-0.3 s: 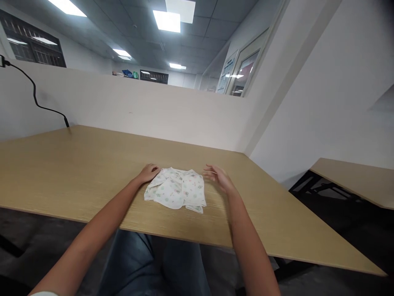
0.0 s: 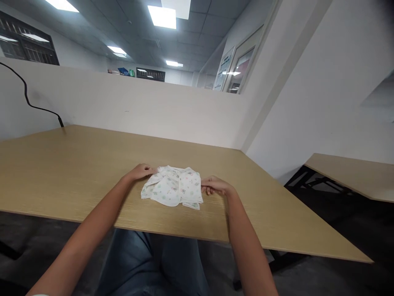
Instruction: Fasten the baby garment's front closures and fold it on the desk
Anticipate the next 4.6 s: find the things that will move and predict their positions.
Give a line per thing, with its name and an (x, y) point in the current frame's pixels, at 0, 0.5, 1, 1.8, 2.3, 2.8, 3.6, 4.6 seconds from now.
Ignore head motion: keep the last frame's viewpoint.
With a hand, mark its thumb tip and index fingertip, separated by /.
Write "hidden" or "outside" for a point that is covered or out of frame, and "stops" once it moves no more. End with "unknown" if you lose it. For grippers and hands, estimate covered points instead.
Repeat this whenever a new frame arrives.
white patterned baby shirt: (174, 186) (173, 181) (182, 179) stops
left hand: (157, 171)/(150, 175) (157, 170)/(157, 172) (154, 170)/(153, 168) (155, 171)/(155, 170) (153, 167)/(154, 168) stops
right hand: (199, 182)/(201, 188) (198, 180)/(199, 181) (204, 173)/(205, 176) (203, 179)/(207, 182) (212, 178)/(212, 178) (220, 173)/(222, 174) (216, 173)/(213, 171) (227, 164)/(226, 164)

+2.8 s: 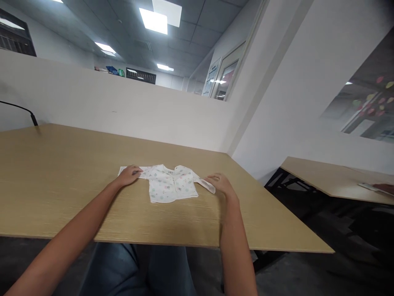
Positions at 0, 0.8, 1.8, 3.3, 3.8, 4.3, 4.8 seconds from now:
right hand: (208, 176)/(210, 177) (204, 176)/(202, 174) (214, 167)/(214, 167) (171, 204)/(174, 202) (172, 197)/(174, 199) (181, 188)/(178, 189) (192, 178)/(195, 174)

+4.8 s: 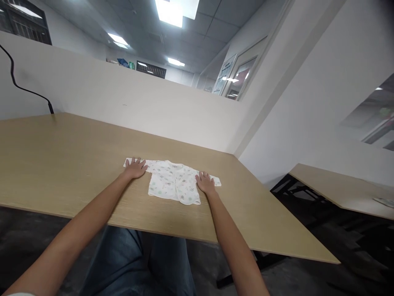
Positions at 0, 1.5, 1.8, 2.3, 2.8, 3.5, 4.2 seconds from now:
left hand: (148, 165)/(145, 161) (148, 168)/(148, 164) (144, 166)/(144, 161) (154, 168)/(154, 163) (147, 165)/(146, 162) (145, 162)/(144, 160) unknown

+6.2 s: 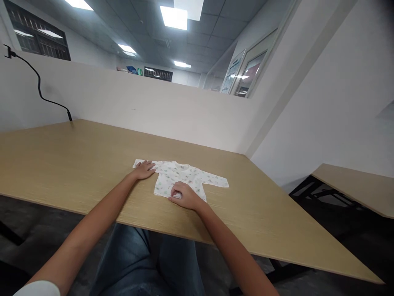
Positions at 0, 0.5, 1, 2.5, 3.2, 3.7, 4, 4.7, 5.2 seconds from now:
left hand: (155, 169)/(155, 165) (155, 170)/(155, 164) (180, 184)/(182, 176) (178, 180)/(177, 171) (178, 179)/(177, 172) (177, 180)/(176, 172) (177, 180)/(176, 172) (176, 178)/(175, 172) (175, 175)/(175, 169)
right hand: (170, 198)/(173, 197) (170, 199)/(171, 200) (181, 180)/(181, 173) (182, 180)/(184, 173) (179, 180)/(183, 173) (191, 180)/(190, 183) (190, 179)/(189, 182) (178, 182)/(186, 174) (181, 178)/(186, 172)

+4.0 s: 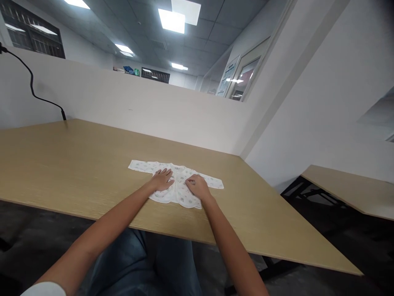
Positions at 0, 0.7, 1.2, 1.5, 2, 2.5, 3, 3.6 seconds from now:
left hand: (174, 181)/(173, 173) (173, 180)/(172, 173) (172, 176)/(172, 170) (159, 167)/(157, 165) (157, 164)/(155, 162) (174, 181)/(173, 173) (174, 178)/(177, 174) (172, 177)/(174, 179)
right hand: (187, 180)/(186, 183) (175, 183)/(183, 175) (178, 179)/(183, 173) (194, 178)/(199, 175) (196, 172)/(196, 166) (176, 182)/(178, 174) (185, 176)/(182, 173) (189, 179)/(183, 178)

